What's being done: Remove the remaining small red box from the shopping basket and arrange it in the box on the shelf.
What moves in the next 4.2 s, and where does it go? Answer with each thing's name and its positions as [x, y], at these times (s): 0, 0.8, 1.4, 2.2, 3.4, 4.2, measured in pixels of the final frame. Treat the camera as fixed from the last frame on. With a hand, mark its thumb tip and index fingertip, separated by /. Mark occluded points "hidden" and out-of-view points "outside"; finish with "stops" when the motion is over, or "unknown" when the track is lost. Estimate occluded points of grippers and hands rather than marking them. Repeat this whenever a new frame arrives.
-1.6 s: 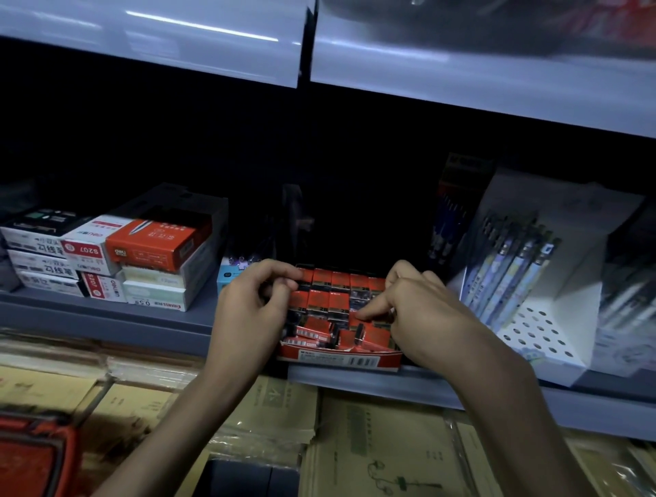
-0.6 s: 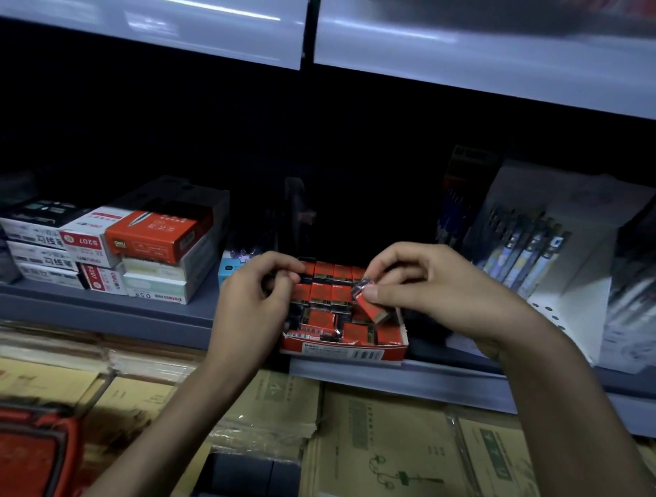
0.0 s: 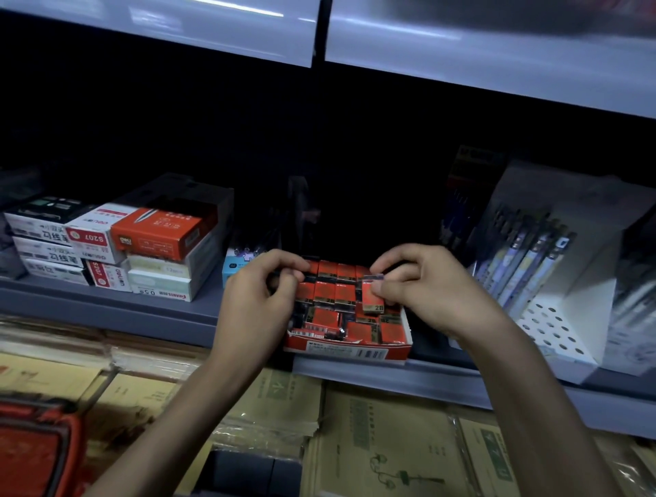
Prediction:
small red box: [326, 320] [326, 320] [326, 320] [325, 317] [378, 289] [368, 291]
right hand: [369, 284]/[373, 270] [364, 299]/[366, 294] [361, 316]/[362, 293] [327, 328]/[325, 304] [390, 285]/[366, 266] [367, 289]/[366, 269]

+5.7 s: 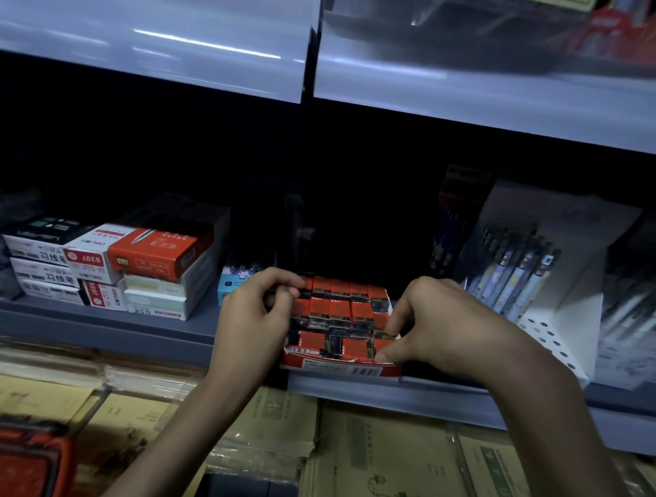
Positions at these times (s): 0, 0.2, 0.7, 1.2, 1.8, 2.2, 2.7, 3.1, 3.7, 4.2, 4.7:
small red box: [384, 348] [382, 348] [381, 348] [381, 340] [384, 345] [386, 341] [402, 298] [386, 315] stops
right hand: [370, 357]/[386, 337] [370, 360]/[391, 350] [369, 366]/[388, 344] [381, 347]/[415, 354] [380, 341]/[389, 335] [399, 328]/[399, 323] [398, 294]/[386, 276] [395, 304]/[389, 295] [390, 301]/[380, 285] [364, 335]/[369, 302] [359, 327]/[376, 305]

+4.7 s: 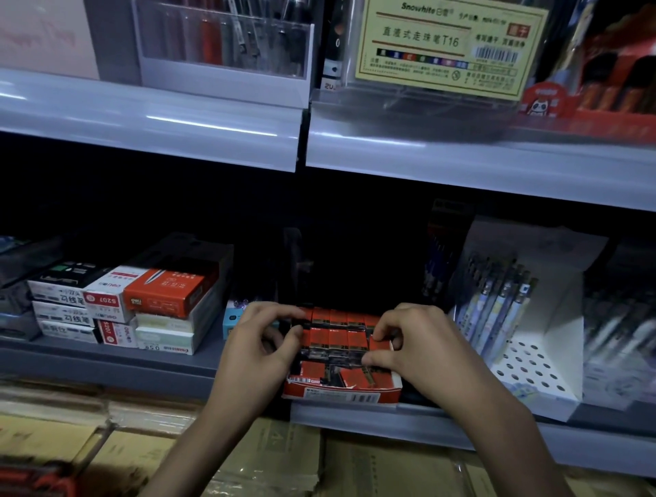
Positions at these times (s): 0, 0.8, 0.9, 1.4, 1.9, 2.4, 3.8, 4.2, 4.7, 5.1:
small red box: [313, 370] [313, 370] [313, 370] [313, 370] [313, 370] [310, 363] [312, 321] [288, 307] [294, 327] hidden
small red box: [354, 378] [354, 378] [354, 378] [354, 378] [354, 378] [354, 378] [354, 378] [314, 375] [314, 319] [291, 308]
left hand: [296, 327]/[307, 316] [273, 336]/[290, 310] [272, 332]/[288, 314] [267, 335]/[287, 323] [268, 332]/[287, 322] [268, 334]/[289, 323] [301, 318]/[301, 317] [272, 302]/[274, 307] [292, 314]/[300, 304] [282, 311]/[279, 300]
right hand: [357, 356]/[372, 334] [313, 349]/[325, 322] [314, 347]/[321, 322] [297, 348]/[312, 324] [315, 358]/[320, 353] [323, 381]/[321, 366] [329, 323]/[340, 316] [325, 379]/[324, 376] [328, 313]/[325, 310] [315, 372]/[312, 367]

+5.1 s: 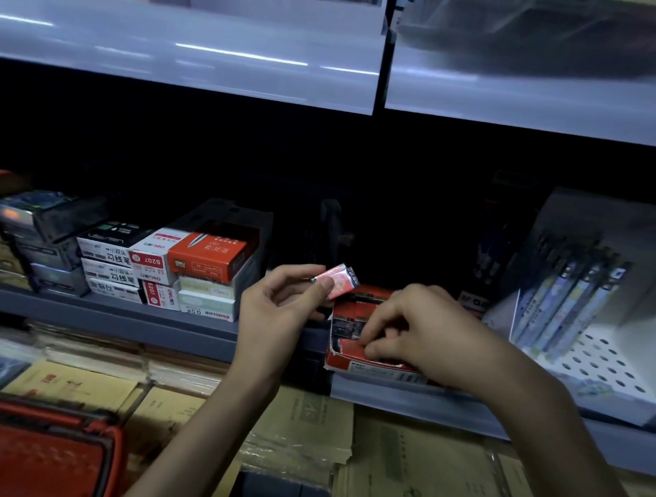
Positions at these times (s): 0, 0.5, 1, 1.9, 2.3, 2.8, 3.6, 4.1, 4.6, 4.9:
small red box: [352, 349] [352, 348] [367, 317] [374, 308] [348, 338] [342, 342] [340, 343] [370, 325] [346, 345] [340, 346]
right hand: [361, 348]/[359, 344] [358, 352]/[351, 342] [381, 309]/[369, 307] [362, 314]/[361, 289] [357, 326]/[349, 320] [341, 327]/[343, 328] [331, 338]/[352, 329] [366, 320]/[373, 309] [350, 340]/[342, 339] [342, 354]/[343, 341]

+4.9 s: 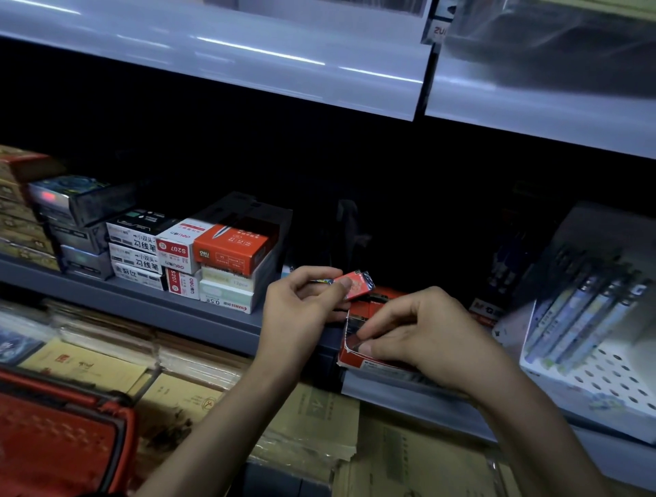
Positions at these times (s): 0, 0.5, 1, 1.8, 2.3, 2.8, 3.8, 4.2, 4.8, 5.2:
small red box: hidden hidden hidden [358, 282] [363, 282] [371, 305] [357, 331] stops
small red box: [354, 284] [356, 287] [378, 298] [360, 330] [355, 337] [355, 337] hidden hidden hidden hidden
small red box: [415, 357] [415, 357] [415, 357] [415, 357] [415, 357] [415, 357] hidden hidden [406, 357] [405, 330]
left hand: [348, 282]/[343, 275] [348, 285]/[344, 279] [368, 301]/[366, 284] [345, 284]/[351, 274] [351, 285]/[347, 279] [357, 288]/[366, 282] [331, 285]/[343, 279] stops
right hand: [357, 352]/[359, 339] [363, 340]/[346, 340] [388, 308]/[395, 289] [364, 323]/[367, 315] [365, 316]/[370, 318] [382, 299]/[380, 286] [359, 335]/[363, 319] [370, 325]/[364, 337] [404, 361]/[410, 361] [401, 330]/[410, 329]

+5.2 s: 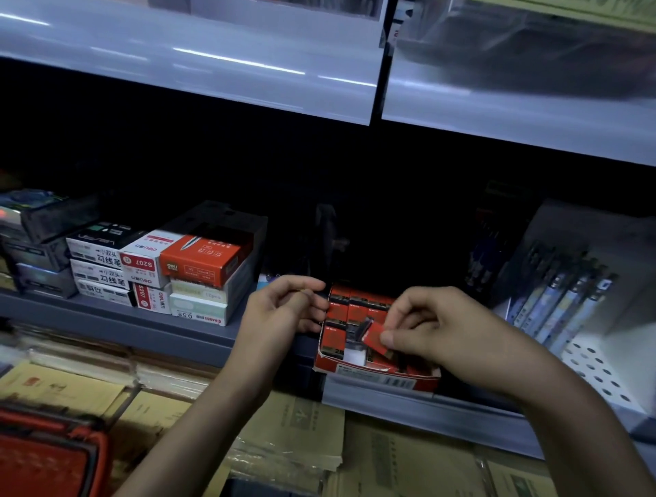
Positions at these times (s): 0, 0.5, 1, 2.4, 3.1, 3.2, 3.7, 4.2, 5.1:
small red box: [377, 337] [376, 339] [355, 352] hidden hidden hidden hidden hidden hidden
small red box: [418, 370] [418, 370] hidden [382, 358] [361, 351] [360, 350] [359, 350] [354, 351] [354, 352]
right hand: [378, 336]/[386, 335] [385, 336]/[375, 327] [352, 347]/[360, 349] [381, 365]/[391, 351] [361, 348]/[359, 333] [361, 349]/[359, 334] [364, 351]/[354, 336] [361, 356]/[355, 348] [360, 348]/[341, 348]

